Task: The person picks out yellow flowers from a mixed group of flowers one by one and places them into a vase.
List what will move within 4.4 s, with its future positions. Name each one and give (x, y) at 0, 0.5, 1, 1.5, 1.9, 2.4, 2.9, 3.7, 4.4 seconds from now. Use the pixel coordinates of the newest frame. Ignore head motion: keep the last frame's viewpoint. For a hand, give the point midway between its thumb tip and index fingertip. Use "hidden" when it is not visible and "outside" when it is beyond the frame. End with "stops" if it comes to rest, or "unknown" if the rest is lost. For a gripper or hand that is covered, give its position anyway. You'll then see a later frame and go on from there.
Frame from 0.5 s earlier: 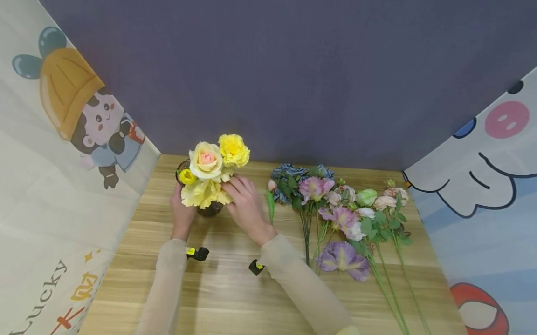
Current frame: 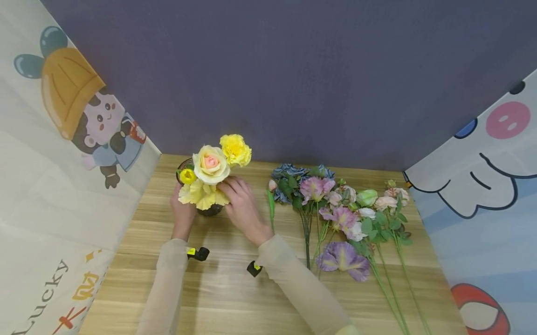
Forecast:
left hand: (190, 183) (190, 184) (192, 187) (191, 188) (191, 187) (191, 186) (191, 196) (219, 225) (233, 216)
right hand: (222, 191) (221, 194) (217, 196) (221, 195) (229, 199) (247, 204) (272, 208) (314, 220) (339, 217)

